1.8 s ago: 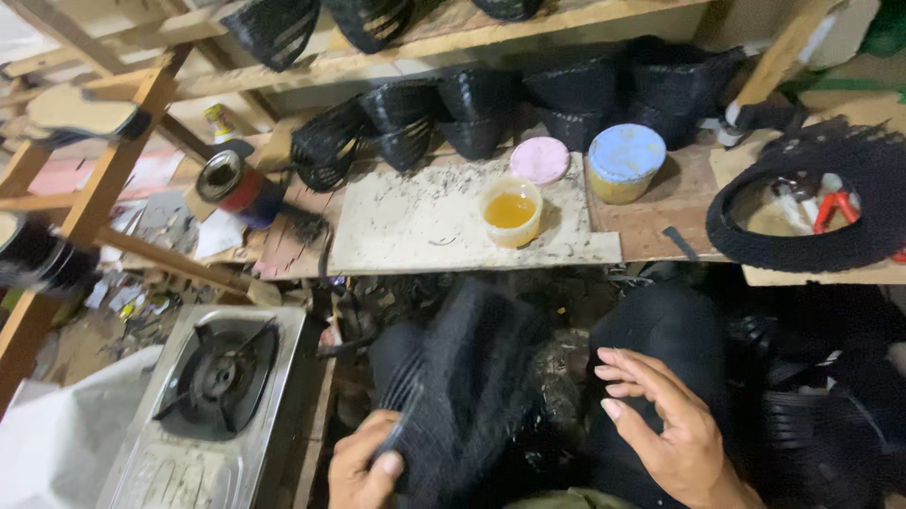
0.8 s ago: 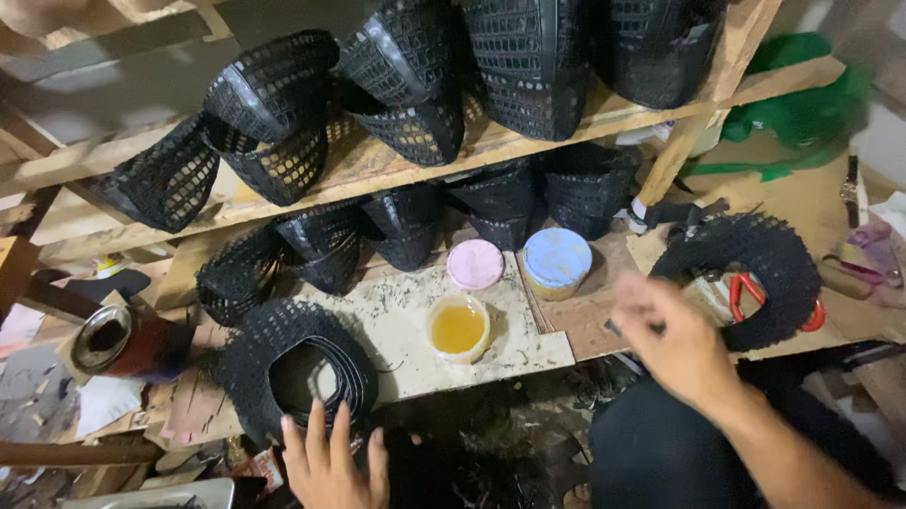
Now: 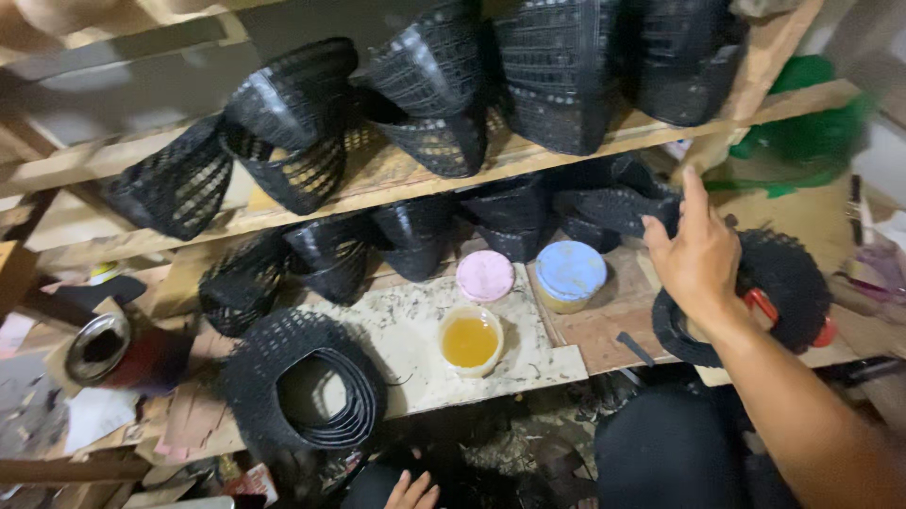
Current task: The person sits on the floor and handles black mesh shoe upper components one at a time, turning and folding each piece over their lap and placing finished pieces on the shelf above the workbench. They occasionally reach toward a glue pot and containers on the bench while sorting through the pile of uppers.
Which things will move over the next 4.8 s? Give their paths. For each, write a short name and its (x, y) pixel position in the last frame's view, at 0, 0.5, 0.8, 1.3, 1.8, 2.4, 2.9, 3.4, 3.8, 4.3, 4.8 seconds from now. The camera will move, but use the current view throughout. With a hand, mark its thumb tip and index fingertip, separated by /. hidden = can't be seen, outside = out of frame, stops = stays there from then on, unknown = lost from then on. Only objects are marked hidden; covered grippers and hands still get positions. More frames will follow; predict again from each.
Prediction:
black mesh shoe upper: (616, 202) (589, 312) (557, 357) (541, 383) (558, 393) (565, 446) (558, 447) (547, 442) (543, 437) (594, 454) (654, 195)
left hand: (449, 486)/(448, 474) (489, 478)/(484, 458) (500, 462)/(490, 420) (505, 461)/(502, 419) (444, 431)/(419, 395) (422, 428)/(440, 413) (453, 444)/(424, 401) (441, 442)/(409, 404) (435, 440)/(401, 402) (412, 485)/(423, 441) outside/(429, 480)
right hand: (648, 223)/(693, 168) (696, 377)/(740, 324) (681, 419)/(702, 353) (659, 425)/(678, 360) (667, 428)/(700, 369) outside/(631, 488) outside outside/(607, 507) outside/(599, 489) (717, 461)/(704, 411) (696, 253)/(750, 208)

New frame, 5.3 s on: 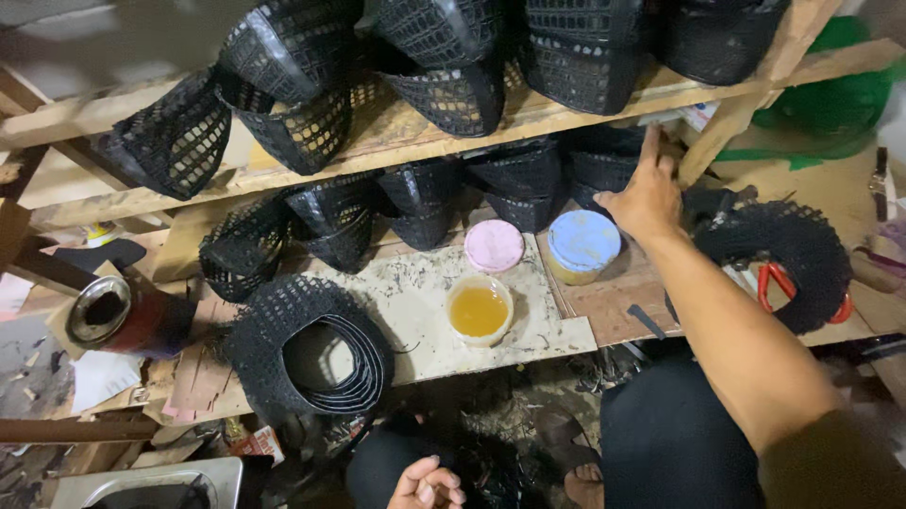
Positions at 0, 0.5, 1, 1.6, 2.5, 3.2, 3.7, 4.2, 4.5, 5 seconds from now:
black mesh shoe upper: (606, 153) (626, 153) (665, 266) (658, 288) (723, 268) (622, 294) (602, 299) (663, 162) (618, 151) (608, 152)
black mesh shoe upper: (592, 191) (613, 192) (645, 314) (518, 335) (445, 328) (497, 324) (553, 339) (642, 216) (598, 195) (597, 194)
left hand: (430, 480)/(436, 445) (445, 472)/(451, 440) (559, 437)/(555, 385) (492, 419)/(490, 369) (453, 429)/(443, 391) (503, 425)/(501, 391) (558, 399)/(548, 342) (556, 423)/(554, 373) (521, 432)/(519, 388) (505, 443)/(505, 405)
right hand: (596, 198)/(664, 116) (636, 177)/(695, 94) (688, 350)/(806, 271) (757, 384)/(813, 335) (788, 353)/(776, 354) (683, 414)/(759, 358) (635, 388)/(748, 319) (668, 223)/(759, 162) (616, 188)/(674, 118) (620, 160)/(687, 107)

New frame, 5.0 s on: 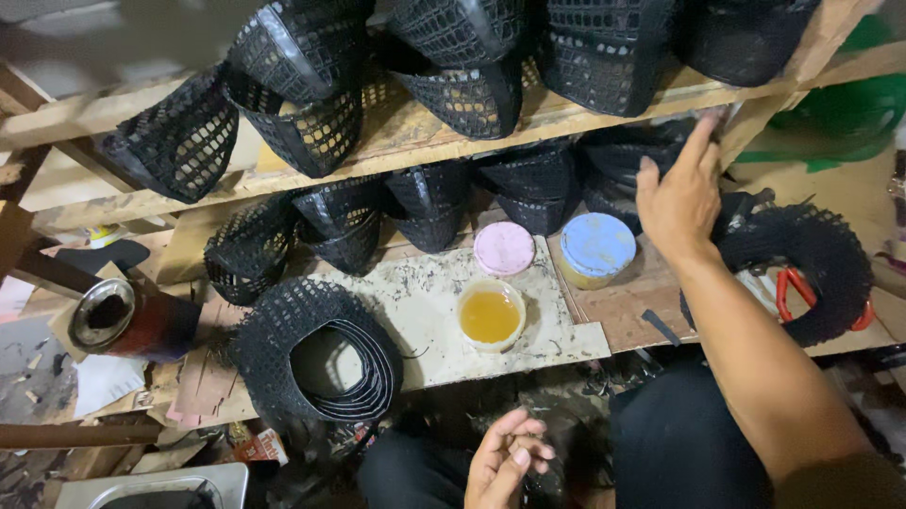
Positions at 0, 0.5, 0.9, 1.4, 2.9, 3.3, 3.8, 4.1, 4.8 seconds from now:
black mesh shoe upper: (527, 173) (527, 173) (527, 173) (528, 163) (594, 297) (574, 320) (759, 284) (790, 307) (796, 302)
black mesh shoe upper: (534, 212) (534, 212) (534, 212) (534, 212) (534, 212) (534, 212) (539, 186) (540, 185) (586, 290)
left hand: (522, 454)/(522, 415) (503, 458)/(503, 424) (498, 459)/(497, 424) (487, 462)/(487, 431) (500, 271)/(502, 243) (496, 315)/(506, 292) (550, 238)/(555, 208) (556, 224)/(562, 213) (624, 376)/(641, 361)
right hand: (645, 162)/(721, 107) (664, 178)/(741, 122) (603, 200)/(635, 142) (546, 164)/(581, 118) (702, 365)/(752, 306) (694, 378)/(720, 314) (864, 377)/outside (882, 402)/outside (881, 409)/outside

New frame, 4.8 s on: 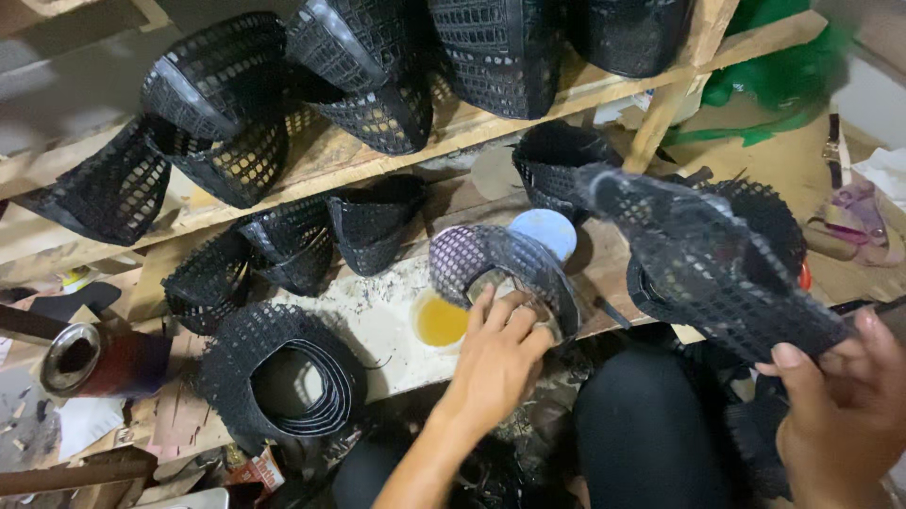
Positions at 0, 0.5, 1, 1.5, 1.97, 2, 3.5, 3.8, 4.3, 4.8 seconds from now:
black mesh shoe upper: (708, 266) (695, 285) (710, 284) (709, 283) (669, 242) (669, 240) (465, 168) stops
black mesh shoe upper: (505, 276) (507, 288) (536, 297) (524, 298) (552, 304) (546, 295) (453, 210) stops
black mesh shoe upper: (374, 209) (374, 209) (374, 209) (374, 209) (374, 209) (374, 209) (374, 209) (357, 205) (422, 224) (439, 220)
black mesh shoe upper: (371, 252) (371, 252) (371, 252) (371, 252) (371, 252) (371, 252) (371, 252) (371, 252) (379, 239) (345, 256)
left hand: (537, 354)/(547, 338) (524, 402)/(497, 369) (538, 348)/(532, 324) (545, 345)/(540, 326) (516, 323)/(532, 303) (511, 315)/(528, 295) (336, 307)/(326, 279) (339, 282)/(325, 270) (338, 244)/(360, 245) (331, 315)/(320, 269)
right hand: (787, 359)/(851, 336) (771, 364)/(825, 341) (790, 381)/(843, 350) (790, 384)/(844, 357) (758, 359)/(811, 318) (761, 357)/(816, 314) (437, 201)/(446, 152) (319, 226)/(320, 164) (401, 253)/(394, 211) (459, 266)/(449, 196)

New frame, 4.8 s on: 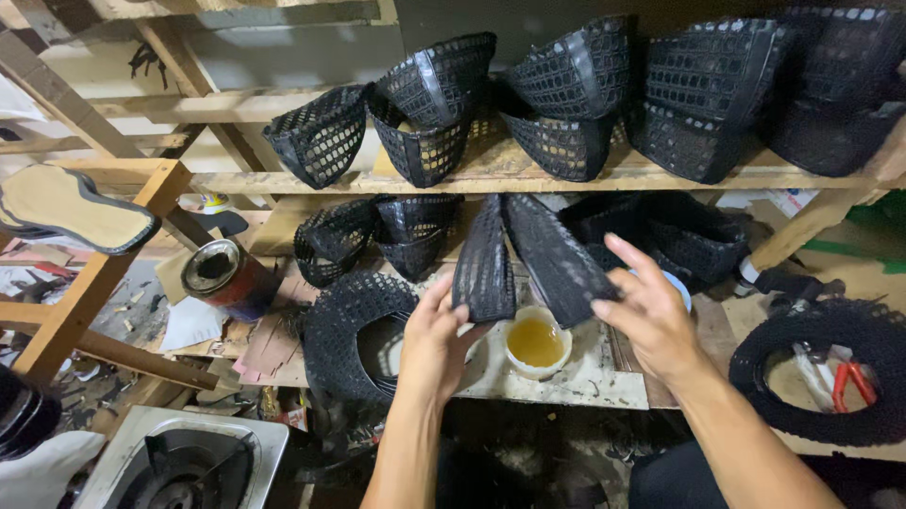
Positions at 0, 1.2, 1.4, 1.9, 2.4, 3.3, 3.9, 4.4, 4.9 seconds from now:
black mesh shoe upper: (556, 259) (502, 375) (494, 383) (518, 373) (558, 339) (615, 312) (632, 307) (641, 342) (688, 440)
black mesh shoe upper: (484, 266) (472, 437) (467, 452) (440, 433) (447, 408) (461, 370) (466, 343) (461, 369) (460, 374)
left hand: (464, 316)/(460, 271) (490, 498)/(514, 436) outside/(504, 449) (461, 502)/(469, 467) (454, 494)/(449, 467) (468, 453)/(465, 416) (475, 430)/(471, 402) (469, 446)/(462, 414) (471, 452)/(464, 421)
right hand: (602, 311)/(609, 242) (568, 434)/(592, 353) (567, 447)/(593, 367) (613, 448)/(645, 374) (626, 432)/(659, 368) (669, 412)/(728, 380) (678, 406)/(730, 375) (731, 429)/(779, 417) outside

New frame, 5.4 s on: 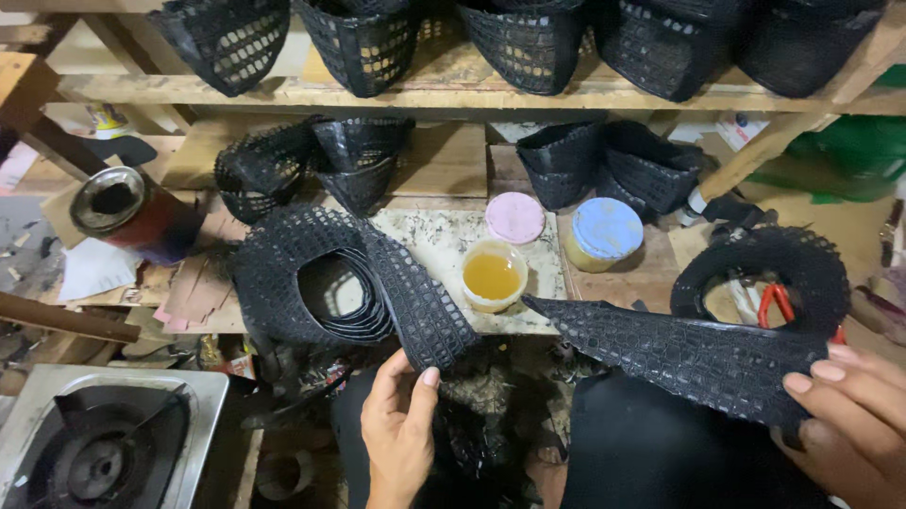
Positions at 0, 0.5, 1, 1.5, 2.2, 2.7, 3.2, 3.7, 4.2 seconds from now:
black mesh shoe upper: (679, 356) (677, 357) (636, 343) (644, 334) (499, 359) (488, 358) (480, 350) (495, 298) (474, 141)
black mesh shoe upper: (420, 304) (414, 295) (455, 201) (465, 173) stops
left hand: (433, 374)/(423, 344) (438, 374)/(427, 344) (437, 240)/(443, 213) (453, 214)/(440, 196) (514, 345)/(517, 353) (502, 343)/(505, 353) (493, 334)/(497, 339) (490, 351)/(487, 335) (443, 382)/(445, 359)
right hand: (775, 419)/(796, 423) (778, 427)/(795, 420) (740, 404)/(788, 355) (731, 407)/(784, 375) (580, 429)/(613, 361) (573, 425)/(600, 365) (562, 420)/(590, 360) (577, 367)/(618, 312) (487, 182)/(524, 132)

